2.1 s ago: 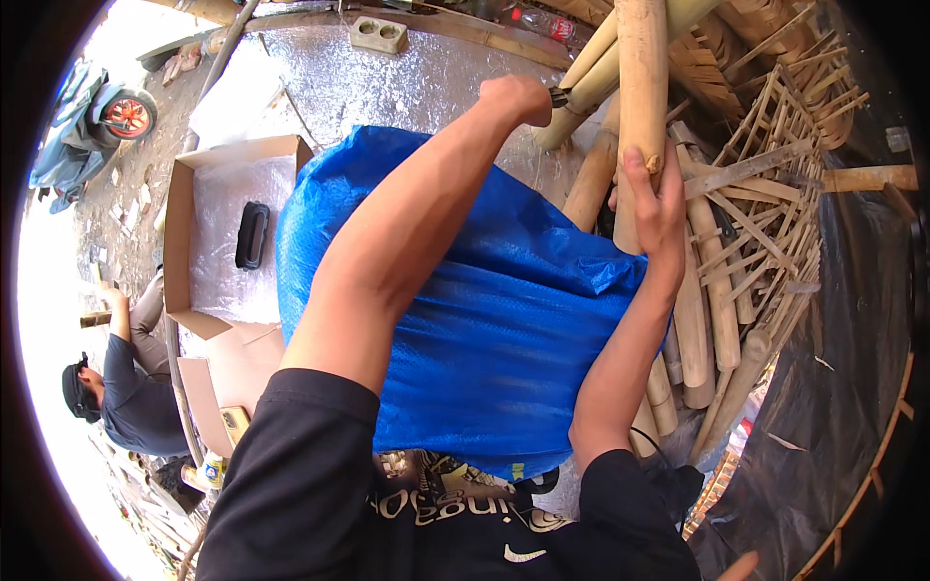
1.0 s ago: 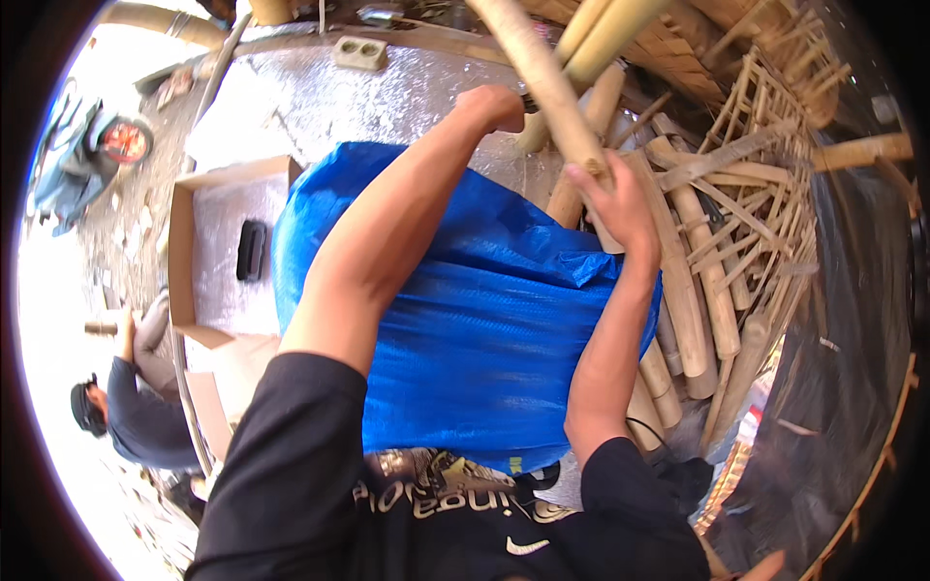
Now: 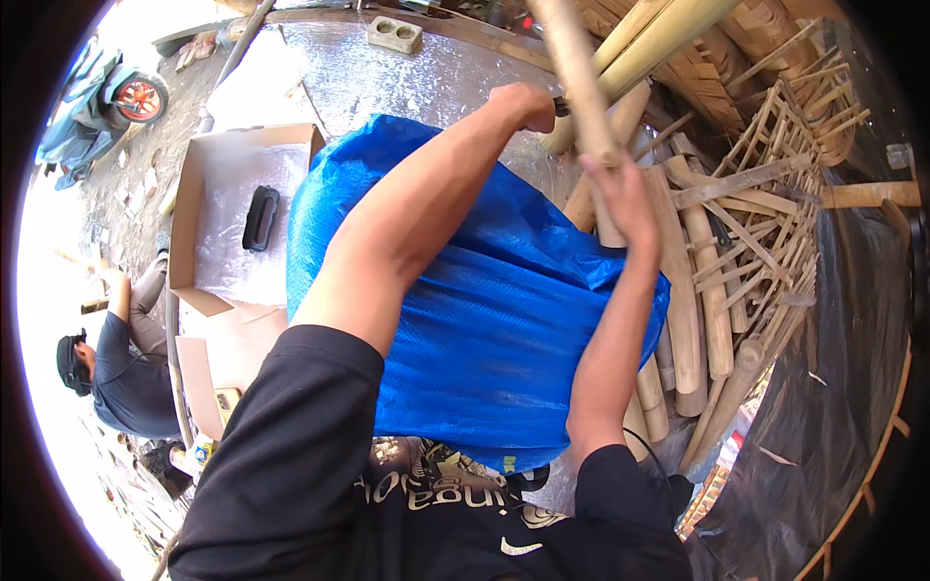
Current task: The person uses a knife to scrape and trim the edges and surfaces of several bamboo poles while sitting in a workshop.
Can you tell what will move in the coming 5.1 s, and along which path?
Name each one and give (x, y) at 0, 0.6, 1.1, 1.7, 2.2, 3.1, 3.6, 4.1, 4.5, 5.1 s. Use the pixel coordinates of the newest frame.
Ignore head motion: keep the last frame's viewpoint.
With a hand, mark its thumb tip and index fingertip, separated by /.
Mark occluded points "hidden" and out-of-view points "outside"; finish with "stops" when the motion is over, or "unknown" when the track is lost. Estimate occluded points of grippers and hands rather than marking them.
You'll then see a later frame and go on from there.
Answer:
black-handled knife: (559, 106) (513, 110) (530, 95) (544, 91) (563, 92) (565, 101) (578, 109) (576, 102) (582, 121) (567, 107)
tan bamboo stick: (584, 94) (565, 102) (570, 92) (576, 116) (625, 87) (595, 99) (679, 94) (599, 108) (645, 103) (588, 117)
split yellow-green bamboo pole: (639, 46) (622, 51) (643, 32) (655, 38) (668, 42) (675, 57) (713, 72) (691, 86) (699, 97) (653, 51)
left hand: (528, 124)/(526, 129) (552, 116)/(526, 124) (524, 121)/(527, 102) (511, 94)/(517, 86) (530, 84)/(533, 84) (543, 92)/(546, 93) (549, 102)/(553, 97) (553, 109)/(551, 110) (560, 112)/(559, 112) (533, 123)/(531, 117)
right hand: (594, 153)/(600, 153) (577, 158)/(577, 166) (574, 153)/(577, 160) (559, 202)/(571, 185) (600, 201)/(615, 200) (584, 215)/(597, 214) (599, 205)/(625, 193) (583, 219)/(606, 214) (599, 209)/(622, 200) (582, 223)/(604, 214)

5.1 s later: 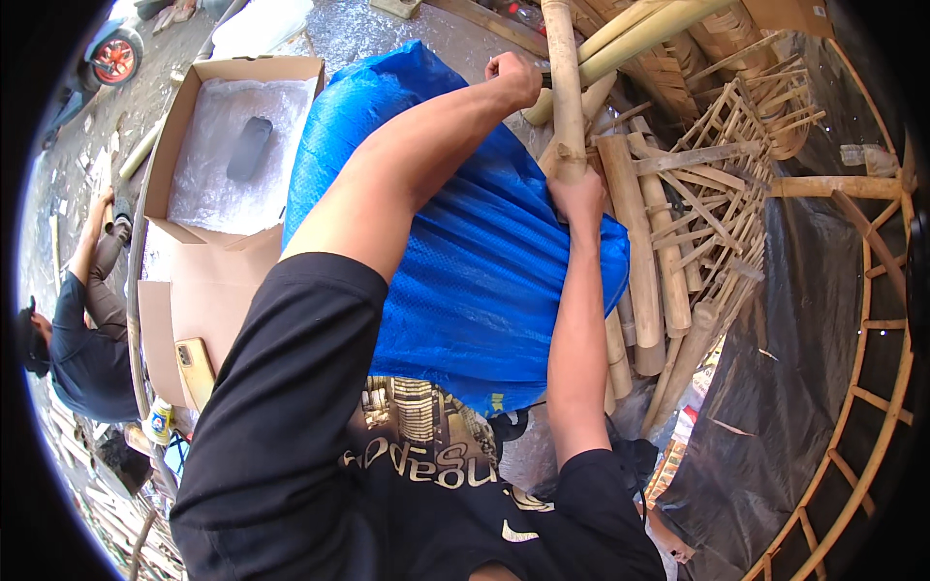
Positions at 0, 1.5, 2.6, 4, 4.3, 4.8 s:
black-handled knife: (545, 80) (529, 89) (599, 57) (554, 45) (536, 72) (513, 61)
tan bamboo stick: (565, 87) (773, 158) (650, 96) (689, 122) (611, 96) (569, 48)
split yellow-green bamboo pole: (628, 41) (631, 43) (621, 6) (584, 16) (650, 68) (577, 29)
left hand: (513, 91)/(511, 86) (495, 93)/(494, 90) (585, 82)/(563, 82) (524, 54)/(516, 54) (500, 67)/(498, 69) (485, 65)/(479, 66)
right hand: (554, 178)/(573, 173) (676, 154)/(674, 158) (579, 176)/(602, 175) (588, 186)/(607, 183) (578, 188)/(603, 174) (554, 114)/(573, 110)

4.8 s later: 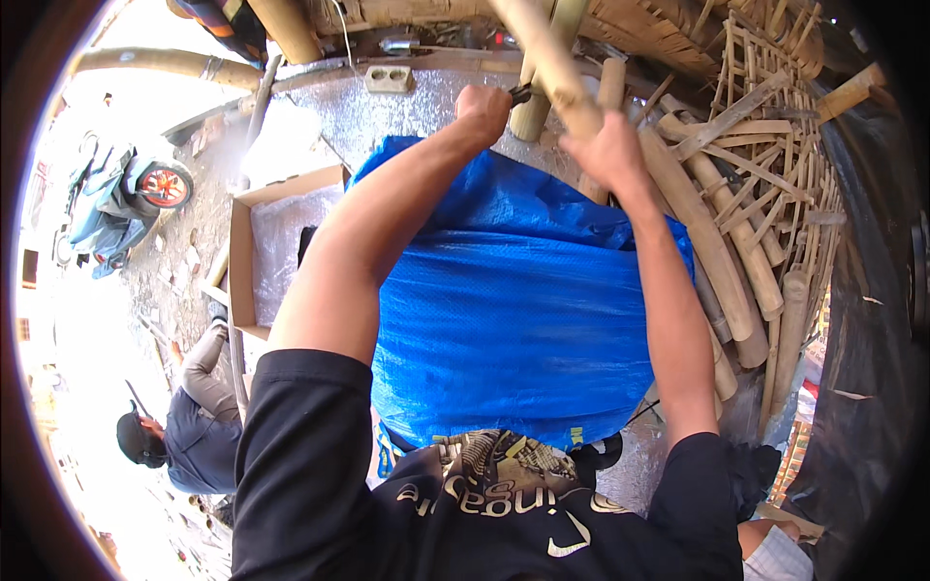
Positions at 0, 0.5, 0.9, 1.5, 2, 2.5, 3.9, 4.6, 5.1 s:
black-handled knife: (519, 94) (537, 101) (535, 104) (528, 111) (495, 98) (485, 94) (473, 101) (488, 87) (490, 94)
tan bamboo stick: (552, 65) (553, 92) (572, 119) (542, 92) (532, 81) (523, 69) (502, 65) (530, 71) (519, 72)
split yellow-green bamboo pole: (559, 36) (594, 55) (543, 122) (595, 53) (576, 58) (571, 50) (576, 35) (578, 35) (567, 33)
left hand: (494, 109)/(491, 111) (504, 118)/(503, 115) (498, 126)/(493, 119) (508, 132)/(505, 126) (492, 112)/(467, 120) (475, 120)/(459, 115) (481, 84)/(471, 114) (477, 104)/(472, 96) (483, 127)/(466, 102)
right hand: (566, 138)/(586, 124) (592, 154)/(606, 138) (581, 148)/(597, 135) (574, 157)/(589, 145) (539, 151)/(559, 144) (531, 143)/(548, 141) (487, 131)/(482, 122) (522, 137)/(526, 143) (517, 146)/(524, 152)

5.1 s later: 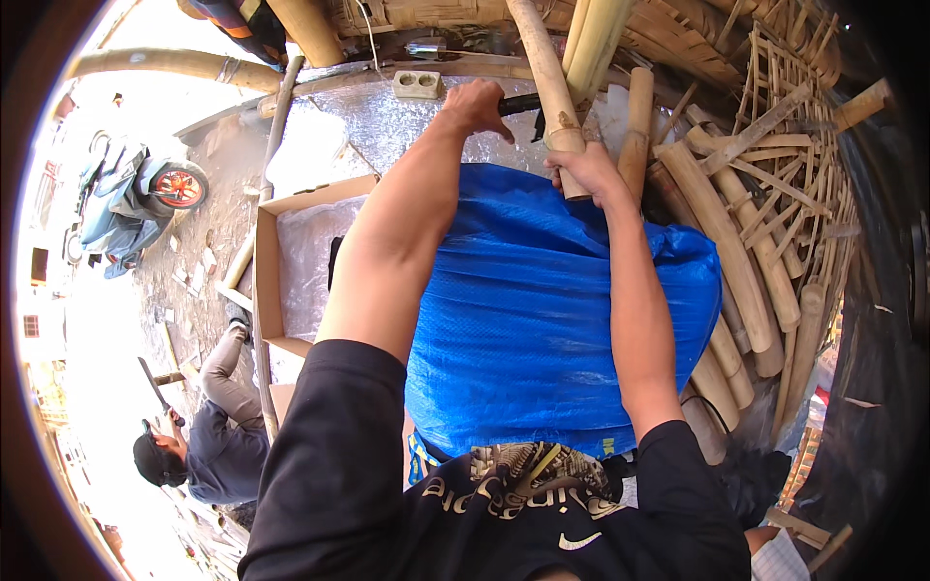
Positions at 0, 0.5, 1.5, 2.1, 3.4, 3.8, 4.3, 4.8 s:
black-handled knife: (519, 105) (530, 109) (516, 125) (548, 115) (559, 125) (540, 112) (562, 132) (566, 131)
tan bamboo stick: (549, 84) (543, 87) (542, 86) (598, 61) (613, 129) (684, 57) (648, 81) (600, 116)
split yellow-green bamboo pole: (596, 44) (593, 30) (598, 13) (627, 34) (608, 89) (560, 105) (675, 50) (622, 64)
left hand: (512, 139)/(493, 112) (538, 127)/(518, 112) (537, 136)/(524, 141) (558, 141)/(529, 126) (579, 148)/(556, 136) (541, 140)/(524, 137) (554, 160)/(545, 158) (561, 160)/(551, 149)
right hand: (548, 159)/(554, 165) (542, 158)/(545, 164) (551, 162)/(560, 162) (610, 130)/(620, 116) (641, 173)/(653, 164) (644, 78)/(664, 80) (665, 133)/(669, 110) (636, 185)/(644, 175)

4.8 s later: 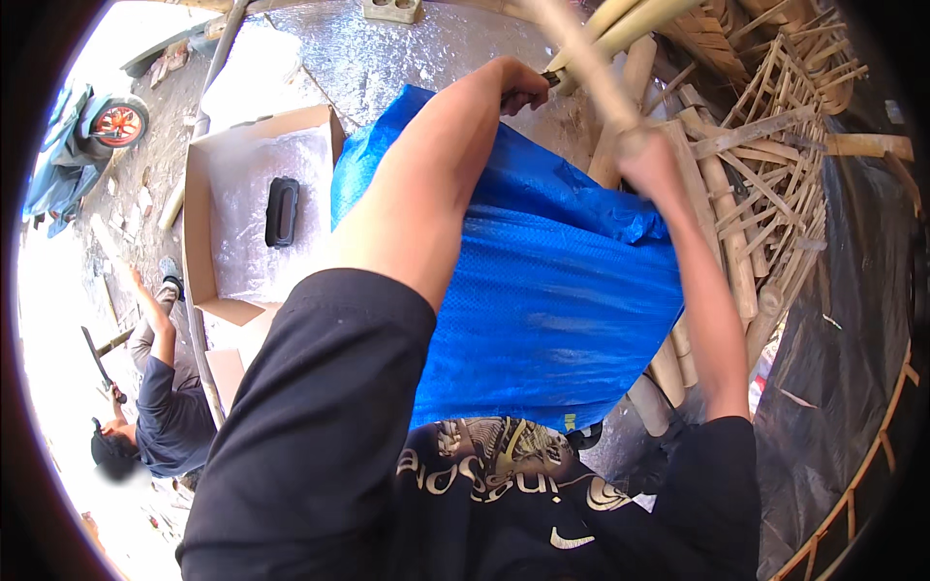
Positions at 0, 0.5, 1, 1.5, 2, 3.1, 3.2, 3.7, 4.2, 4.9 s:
black-handled knife: (548, 80) (551, 85) (565, 87) (572, 80) hidden (559, 100) stops
tan bamboo stick: (593, 73) (642, 69) (607, 87) (672, 94) (637, 134) (673, 131) (671, 132) (664, 130) (668, 132) (729, 107)
split yellow-green bamboo pole: (628, 26) (592, 41) (668, 19) (630, 27) (628, 37) (664, 63) (665, 65) (661, 61) (653, 64) (651, 64)
left hand: (537, 109)/(527, 96) (543, 117)/(537, 106) (554, 114)/(547, 116) (554, 114)/(553, 114) (563, 112)/(554, 104) (554, 123)/(533, 124) (556, 123)/(537, 121) (551, 118)/(536, 122) (544, 121)/(535, 127) (543, 127)/(536, 129)
right hand: (619, 152)/(628, 143) (652, 154)/(662, 135) (692, 194)/(699, 173) (701, 224)/(710, 198) (703, 259)/(711, 238) (691, 248)/(694, 242) (689, 251)/(692, 245) (689, 251)/(690, 243) (689, 249)/(691, 236) (701, 203)/(713, 191)

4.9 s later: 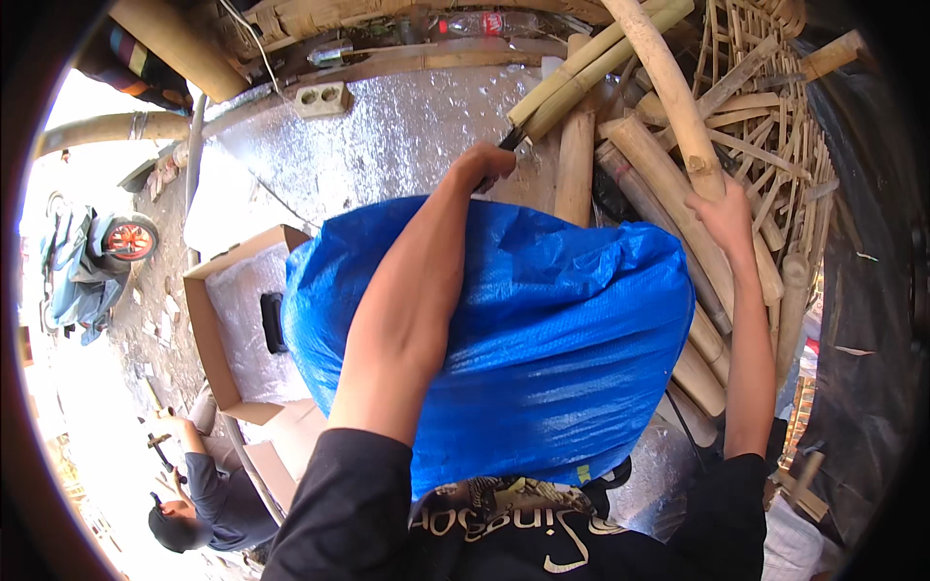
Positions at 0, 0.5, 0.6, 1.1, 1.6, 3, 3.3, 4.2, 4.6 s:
black-handled knife: (510, 141) (504, 143) (514, 146) (502, 147) (510, 152) (497, 124) (501, 140) (464, 85) (480, 66)
tan bamboo stick: (673, 87) (710, 78) (671, 134) stops
split yellow-green bamboo pole: (593, 65) (591, 60) (603, 59) (572, 47) (550, 64) (582, 61) (561, 41) (738, 57) (561, 119)
left hand: (505, 171)/(499, 175) (502, 178)/(491, 179) (512, 177)/(499, 180) (499, 179)/(492, 186) (510, 177)/(498, 190) (472, 131)/(470, 131) (483, 160)/(478, 155) (450, 114)/(421, 115) (474, 107)/(443, 113)
right hand: (689, 200)/(700, 181) (675, 129)/(708, 119) (629, 68)/(646, 79) (569, 10)/(587, 2) (523, 24)/outside (566, 29)/(620, 15) (532, 25)/(579, 8) (707, 12)/(747, 33) (651, 47)/(632, 60)

